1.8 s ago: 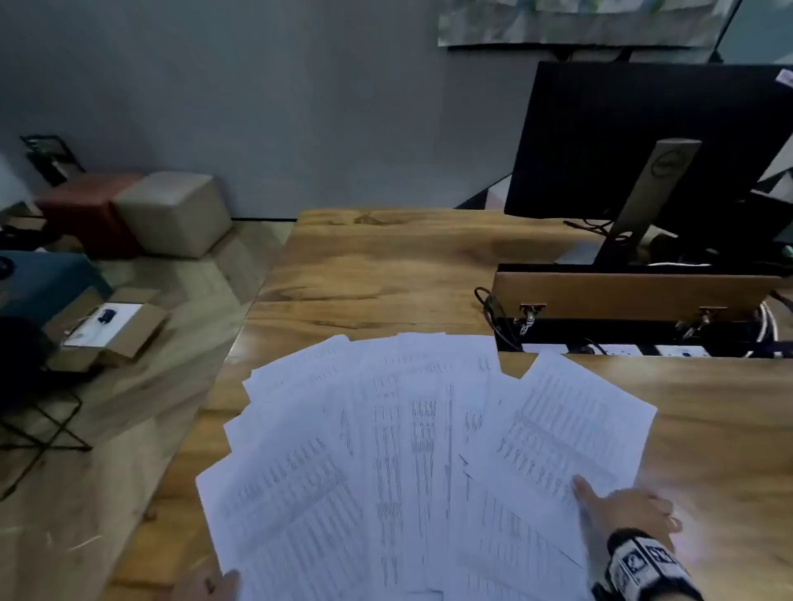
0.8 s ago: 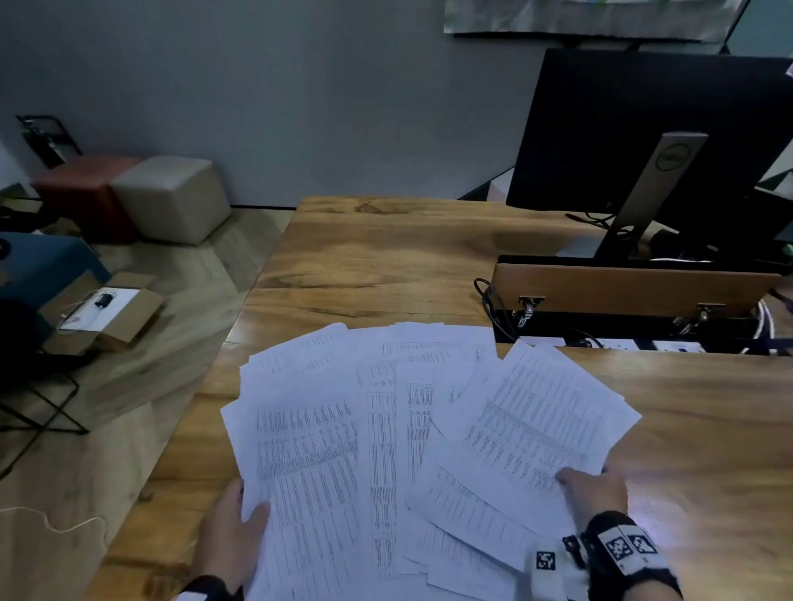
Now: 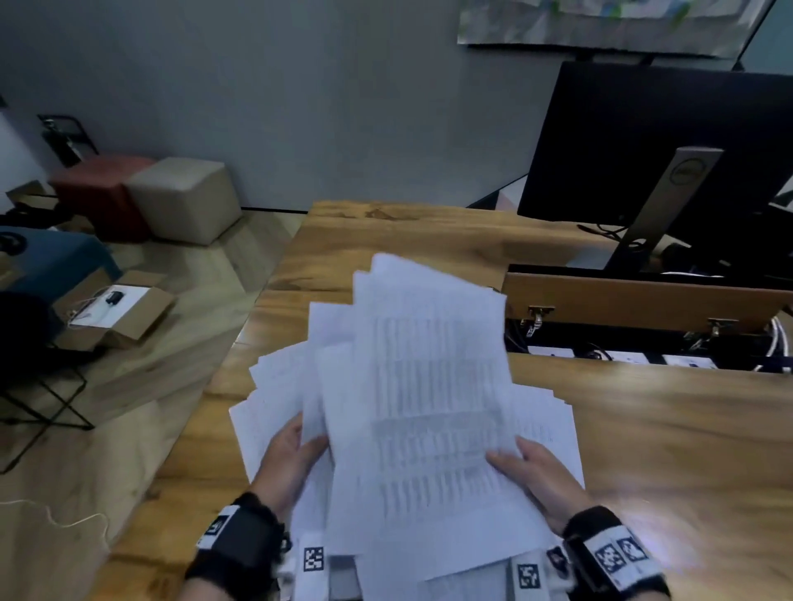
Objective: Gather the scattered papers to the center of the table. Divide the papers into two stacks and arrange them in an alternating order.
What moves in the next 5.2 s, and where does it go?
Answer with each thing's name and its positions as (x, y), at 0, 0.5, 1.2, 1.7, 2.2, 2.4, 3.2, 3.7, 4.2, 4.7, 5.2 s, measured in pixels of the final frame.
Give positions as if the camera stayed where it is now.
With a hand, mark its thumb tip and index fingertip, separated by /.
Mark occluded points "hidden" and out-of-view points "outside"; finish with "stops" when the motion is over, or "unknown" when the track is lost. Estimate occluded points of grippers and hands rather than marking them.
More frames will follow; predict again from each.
stack of white printed papers: (415, 434) (401, 455) (390, 458) (409, 456) (431, 423) (439, 408) (385, 456) (382, 446) (401, 430) (450, 402) (397, 448)
left hand: (338, 431)/(336, 413) (343, 435)/(344, 429) (299, 472)/(300, 446) (297, 469)/(299, 443) (299, 460)/(301, 433) (304, 460)/(303, 433) (325, 479)/(316, 457) (308, 483)/(305, 458) (295, 487)/(294, 463) (297, 475)/(304, 449) (324, 463)/(323, 449)
right hand: (486, 456)/(473, 449) (446, 466)/(439, 451) (520, 499)/(548, 492) (547, 455)/(541, 449) (558, 389)/(544, 382) (558, 379)/(539, 361) (474, 459)/(492, 454) (501, 472)/(501, 465) (552, 424)/(538, 440) (576, 379)/(577, 405) (476, 465)/(466, 457)

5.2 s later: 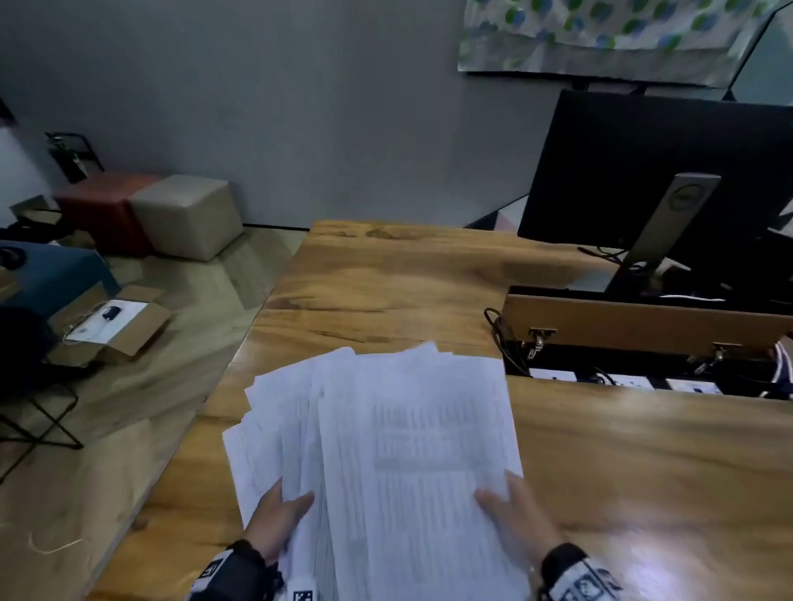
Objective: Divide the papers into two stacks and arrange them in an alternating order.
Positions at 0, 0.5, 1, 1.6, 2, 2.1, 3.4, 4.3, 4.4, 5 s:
stack of white printed papers: (396, 477) (405, 473) (435, 475) (460, 473) (455, 474) (450, 474) (430, 480) (431, 478) (431, 478) (439, 478)
left hand: (319, 493)/(319, 477) (346, 497)/(341, 474) (340, 477)/(306, 484) (344, 499)/(315, 493) (318, 494)/(307, 454) (311, 484)/(271, 426) (278, 417)/(275, 433) (256, 340)/(267, 324) (255, 332)/(265, 319) (372, 466)/(359, 441)
right hand: (478, 497)/(468, 487) (456, 504)/(468, 486) (487, 511)/(487, 489) (527, 514)/(516, 496) (516, 518)/(512, 497) (513, 522)/(511, 499) (515, 514)/(508, 496) (515, 508)/(506, 489) (515, 508)/(506, 490) (505, 500)/(492, 492)

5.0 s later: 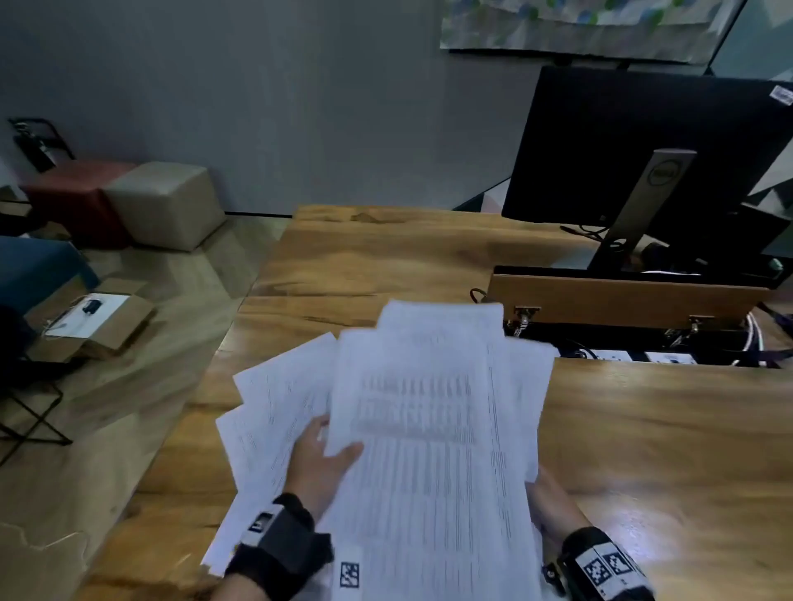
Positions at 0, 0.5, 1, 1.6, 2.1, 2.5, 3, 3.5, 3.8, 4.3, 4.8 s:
stack of white printed papers: (428, 452) (430, 470) (456, 466) (445, 469) (432, 468) (419, 469) (405, 430) (430, 467) (436, 479) (461, 477) (445, 470)
left hand: (362, 443)/(349, 420) (383, 473)/(369, 453) (360, 481)/(305, 461) (294, 484)/(258, 458) (267, 471)/(263, 466) (237, 424)/(244, 416) (324, 409)/(315, 383) (379, 470)/(372, 441) (394, 460)/(391, 462) (355, 452)/(338, 446) (334, 467)/(286, 455)
right hand: (491, 469)/(479, 463) (489, 495)/(482, 472) (537, 492)/(528, 474) (519, 490)/(510, 471) (502, 486)/(494, 469) (499, 489)/(491, 473) (483, 484)/(478, 463) (495, 444)/(468, 455) (498, 506)/(487, 474) (531, 503)/(518, 476) (508, 489)/(497, 465)

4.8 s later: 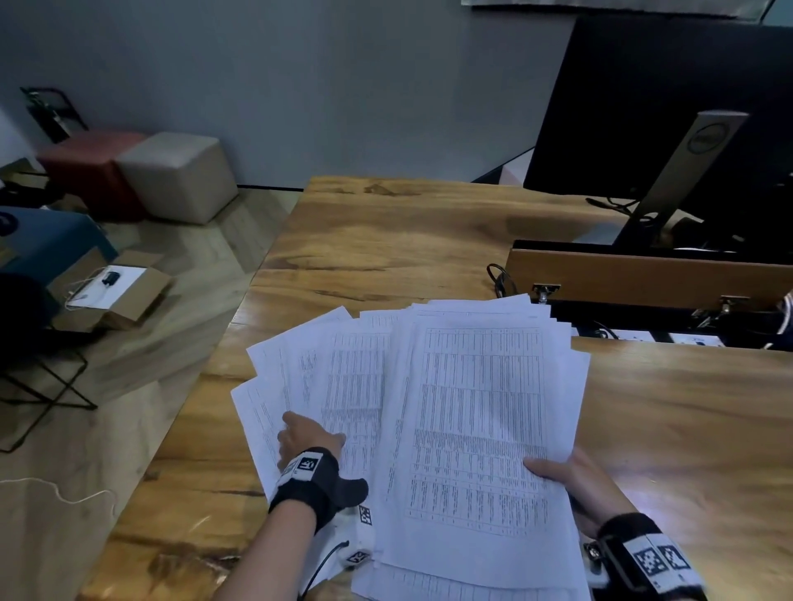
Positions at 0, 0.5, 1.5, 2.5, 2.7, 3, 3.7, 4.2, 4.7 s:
stack of white printed papers: (458, 446) (454, 448) (426, 401) (498, 457) (510, 461) (496, 462) (441, 438) (439, 461) (434, 460)
left hand: (346, 439)/(299, 426) (341, 438)/(315, 426) (339, 357)/(326, 341) (412, 428)/(342, 398) (414, 433)/(349, 406) (388, 425)/(380, 421) (336, 352)/(314, 299) (378, 487)/(347, 441) (402, 479)/(361, 442)
right hand: (522, 467)/(511, 443) (517, 473)/(508, 449) (510, 478)/(503, 457) (578, 482)/(569, 464) (591, 488)/(580, 464) (578, 492)/(569, 466) (520, 485)/(510, 461) (492, 492)/(484, 461) (486, 469)/(482, 460)

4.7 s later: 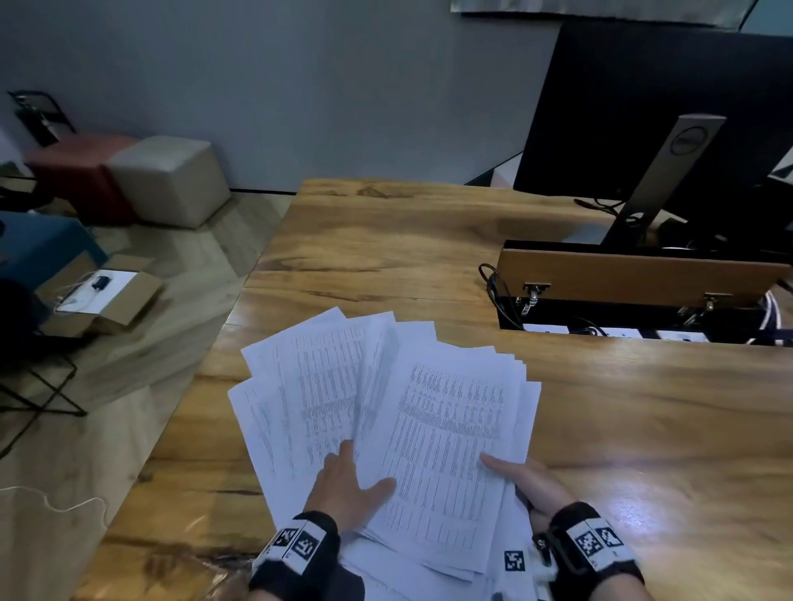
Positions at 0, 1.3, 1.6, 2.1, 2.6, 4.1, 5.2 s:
stack of white printed papers: (428, 456) (455, 451) (453, 451) (431, 444) (404, 397) (471, 450) (415, 399)
left hand: (396, 474)/(355, 440) (336, 446)/(271, 445) (316, 452)/(281, 448) (251, 393)/(255, 369) (314, 385)/(309, 342) (310, 435)/(302, 427) (311, 347)/(308, 331)
right hand: (479, 464)/(475, 455) (527, 484)/(516, 456) (522, 485)/(511, 453) (515, 483)/(505, 454) (504, 485)/(496, 458) (540, 488)/(530, 461) (494, 477)/(488, 454)

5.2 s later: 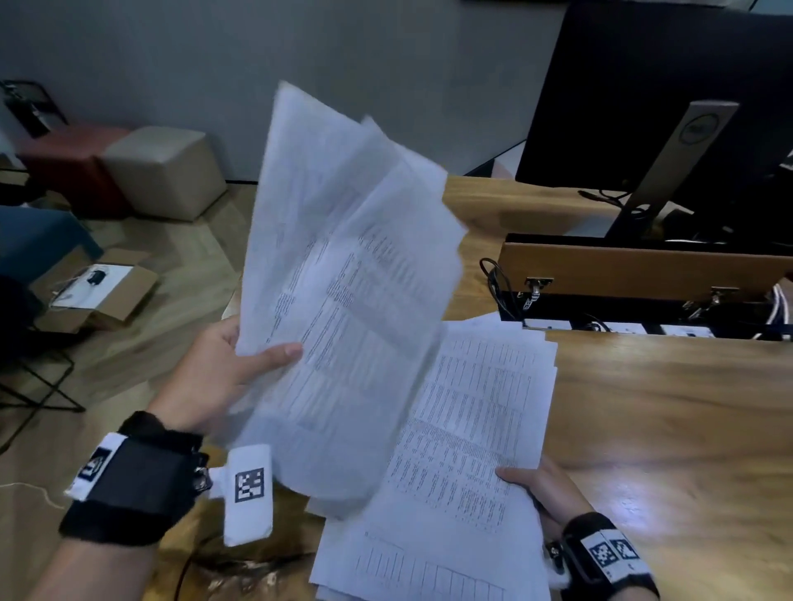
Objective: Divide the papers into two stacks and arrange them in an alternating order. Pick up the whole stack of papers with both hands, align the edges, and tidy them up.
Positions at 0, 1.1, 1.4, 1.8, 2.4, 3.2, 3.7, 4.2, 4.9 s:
stack of white printed papers: (415, 403) (427, 430) (427, 408) (437, 328) (423, 353) (424, 368) (421, 375) stops
left hand: (306, 352)/(302, 335) (363, 412)/(312, 385) (364, 400)/(366, 363) (356, 353)/(348, 325) (354, 378)/(336, 335) (362, 357)/(346, 310) (356, 374)/(341, 336) (359, 376)/(354, 335) (370, 354)/(354, 315)
right hand: (497, 480)/(490, 456) (467, 447)/(467, 422) (482, 450)/(470, 415) (491, 385)/(491, 366) (493, 395)/(498, 360) (502, 374)/(501, 334) (491, 382)/(490, 348) (479, 383)/(488, 345) (481, 377)/(490, 336)

